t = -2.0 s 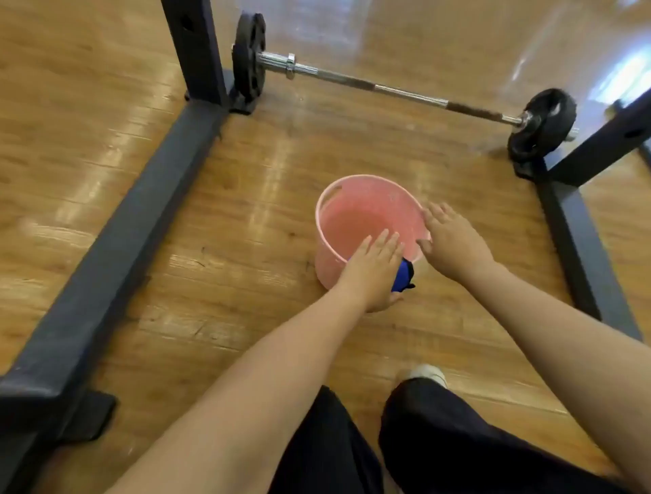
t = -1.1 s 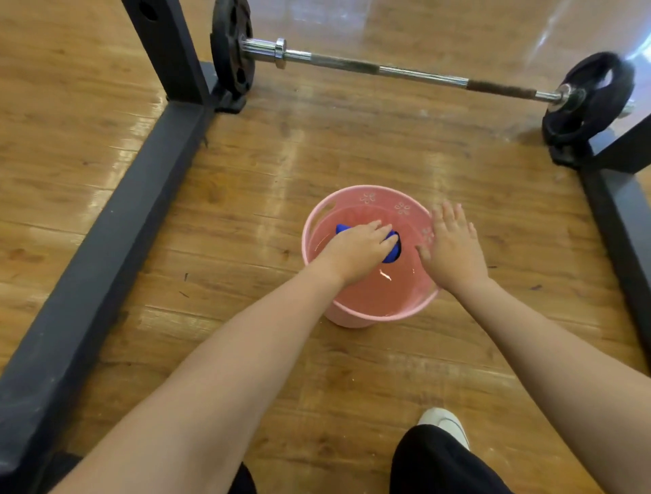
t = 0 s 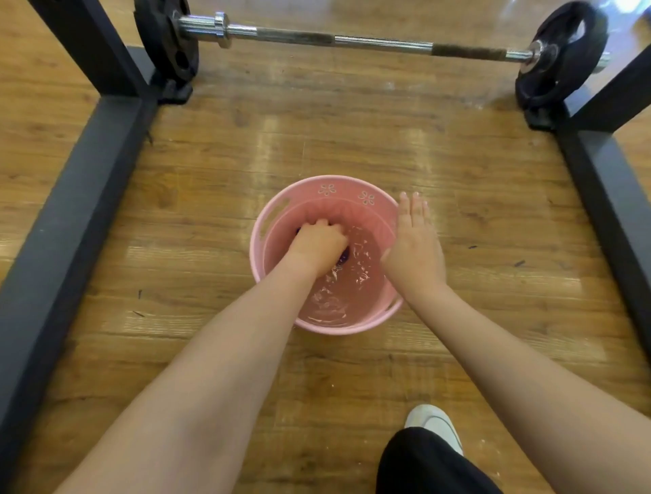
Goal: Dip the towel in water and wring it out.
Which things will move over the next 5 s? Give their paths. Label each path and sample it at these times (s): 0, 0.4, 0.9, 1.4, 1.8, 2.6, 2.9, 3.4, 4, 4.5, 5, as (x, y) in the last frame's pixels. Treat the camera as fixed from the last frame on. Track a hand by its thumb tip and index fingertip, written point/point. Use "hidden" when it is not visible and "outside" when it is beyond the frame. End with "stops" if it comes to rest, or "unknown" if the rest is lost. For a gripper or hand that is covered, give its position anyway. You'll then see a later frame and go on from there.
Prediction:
blue towel with black trim: (336, 252) (340, 242) (333, 233) (328, 247) (329, 252) (349, 249) (328, 254) (339, 252) (331, 241) (333, 254) (336, 255)
left hand: (334, 243)/(346, 235) (334, 228)/(344, 229) (330, 223)/(332, 204) (331, 220)/(333, 215) (340, 201)/(333, 219) (359, 230)/(360, 216) (325, 225)/(322, 219) (344, 228)/(341, 222) (337, 210)/(339, 207) (330, 210)/(329, 226) (328, 220)/(324, 235)
right hand: (397, 246)/(409, 189) (397, 247)/(407, 193) (393, 245)/(407, 193) (381, 225)/(404, 190) (362, 230)/(402, 189) (346, 244)/(385, 185) (343, 244)/(382, 186) (341, 258)/(372, 189) (342, 248)/(380, 185) (341, 247)/(378, 187) (346, 243)/(385, 184)

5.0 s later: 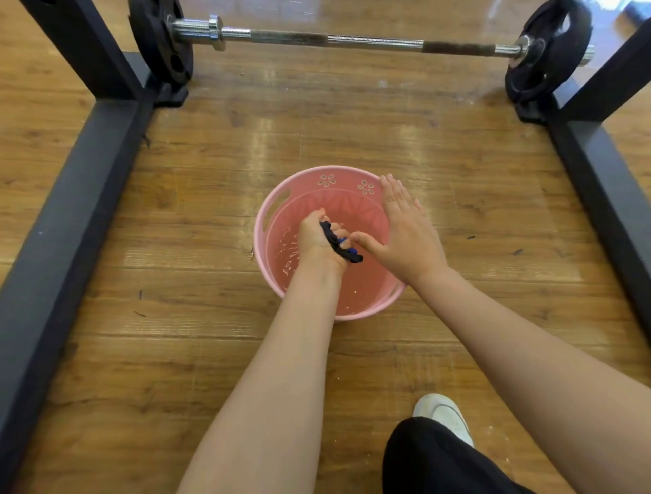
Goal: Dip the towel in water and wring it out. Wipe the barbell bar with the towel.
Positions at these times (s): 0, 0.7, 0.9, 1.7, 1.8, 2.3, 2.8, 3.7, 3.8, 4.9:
blue towel with black trim: (339, 243) (327, 238) (337, 246) (211, 291) (178, 313) outside hidden hidden hidden hidden
left hand: (329, 210)/(326, 223) (319, 180)/(327, 201) (326, 192)/(330, 212) (268, 263)/(270, 206) (237, 272)/(226, 213) (45, 468)/outside unknown
right hand: (349, 230)/(385, 171) (359, 223)/(384, 176) (360, 223)/(385, 177) (328, 258)/(308, 195) (286, 264)/(268, 205) (55, 419)/(82, 331) unknown

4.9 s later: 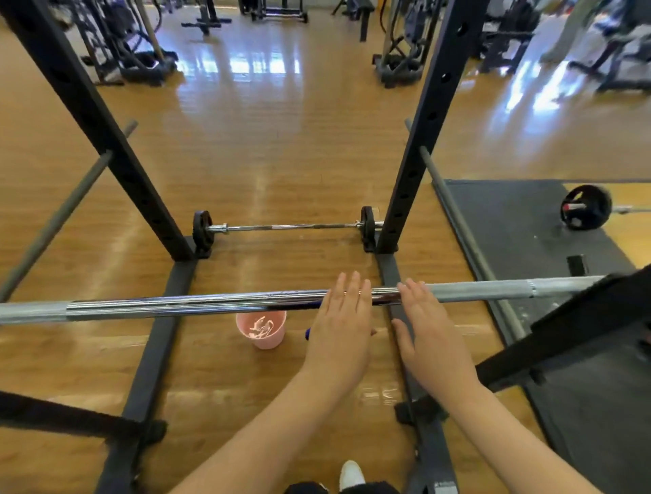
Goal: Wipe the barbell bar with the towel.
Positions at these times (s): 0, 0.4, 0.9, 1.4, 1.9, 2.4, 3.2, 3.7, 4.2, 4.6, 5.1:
blue towel with black trim: (308, 334) (320, 341) (393, 340) (470, 341) (502, 345) outside outside outside outside outside outside
left hand: (363, 358)/(354, 302) (378, 335)/(380, 285) (457, 322)/(447, 270) (524, 317)/(519, 268) (547, 311)/(541, 270) outside outside outside outside outside outside
right hand: (394, 325)/(398, 284) (413, 333)/(425, 291) (465, 326)/(480, 284) (535, 326)/(533, 280) (551, 318)/(546, 272) outside outside outside outside outside outside

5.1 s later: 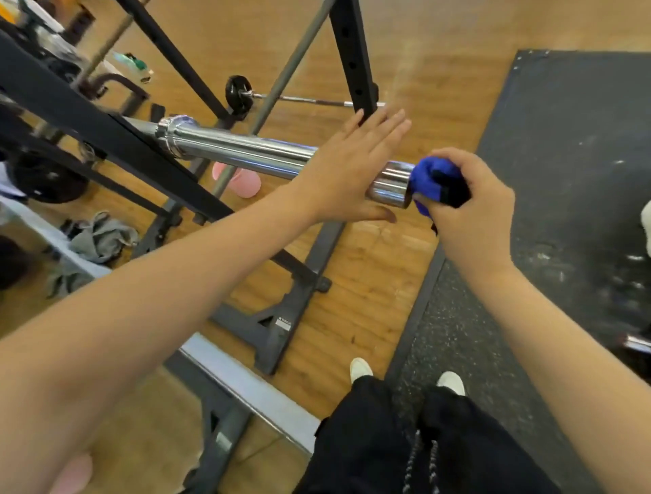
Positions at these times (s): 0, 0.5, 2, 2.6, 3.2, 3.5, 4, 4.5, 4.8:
blue towel with black trim: (437, 184) (415, 201) (421, 182) (417, 193) (383, 177) (379, 163) (362, 176) (374, 166) (379, 180)
left hand: (398, 213)/(404, 118) (390, 192)/(394, 119) (390, 196)/(390, 119) (394, 176)/(397, 128) (358, 179)/(380, 133) (369, 212)/(384, 138) (374, 217)/(362, 85) (346, 195)/(341, 116) (331, 198)/(346, 127)
right hand: (422, 194)/(433, 155) (411, 215)/(427, 169) (427, 200)/(426, 153) (396, 214)/(379, 186) (373, 206)/(392, 113) (387, 214)/(403, 144) (330, 193)/(343, 126) (353, 186)/(378, 136) (376, 194)/(387, 160)

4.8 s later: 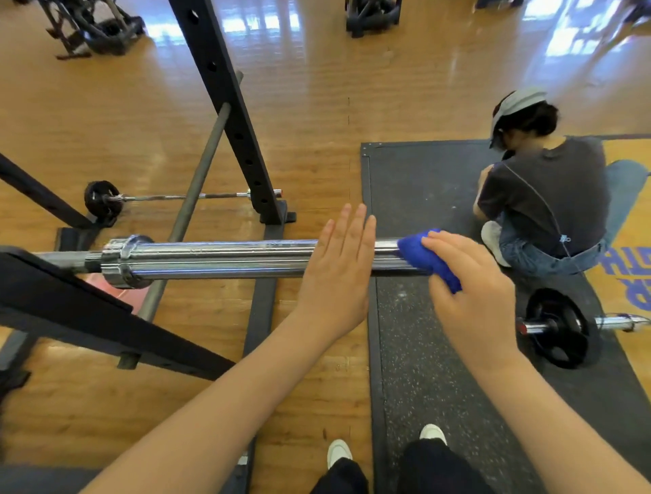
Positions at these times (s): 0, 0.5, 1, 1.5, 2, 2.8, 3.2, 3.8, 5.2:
blue towel with black trim: (429, 257) (402, 254) (387, 249) (424, 254) (425, 273) (414, 255) (413, 251) (415, 261) (437, 281)
long chrome barbell bar without plates: (244, 259) (244, 259) (244, 259) (266, 252) (266, 253) (260, 255) (265, 254) (261, 253) (270, 254)
left hand: (350, 285)/(360, 217) (349, 275)/(363, 216) (239, 284)/(201, 220) (141, 291)/(127, 225) (156, 294)/(125, 224) (149, 289)/(139, 201) (152, 289)/(132, 221) (151, 291)/(127, 212) (147, 287)/(130, 224)
right hand: (437, 269)/(425, 238) (405, 265)/(404, 233) (399, 262)/(393, 233) (437, 273)/(434, 238) (442, 299)/(434, 262) (402, 265)/(412, 244) (426, 263)/(422, 230) (424, 283)/(414, 254) (450, 304)/(442, 267)

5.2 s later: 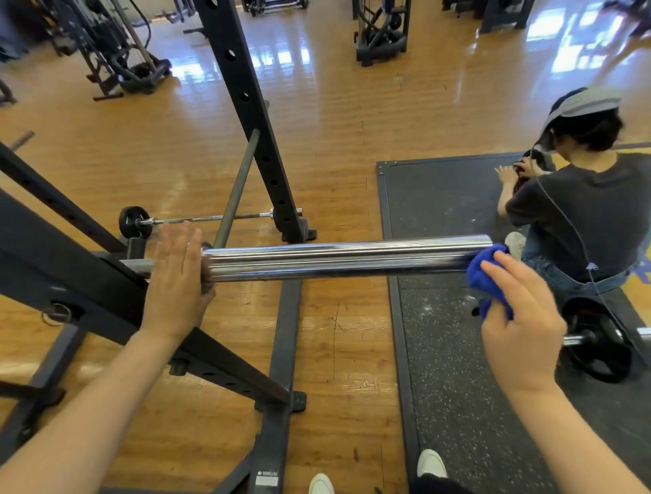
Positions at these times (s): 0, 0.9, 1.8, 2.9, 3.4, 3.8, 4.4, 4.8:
blue towel with black trim: (487, 274) (469, 260) (467, 279) (457, 251) (463, 273) (457, 251) (452, 248) (461, 276)
left hand: (206, 292)/(196, 233) (214, 298)/(197, 237) (210, 299)/(188, 230) (216, 298)/(195, 230) (218, 286)/(212, 214) (223, 305)/(198, 228) (220, 283)/(208, 210) (214, 296)/(191, 232)
right hand: (503, 294)/(491, 261) (483, 279)/(469, 253) (481, 301)/(466, 278) (467, 267)/(457, 235) (476, 288)/(463, 262) (473, 267)/(460, 238) (467, 255)/(456, 228) (475, 294)/(461, 264)

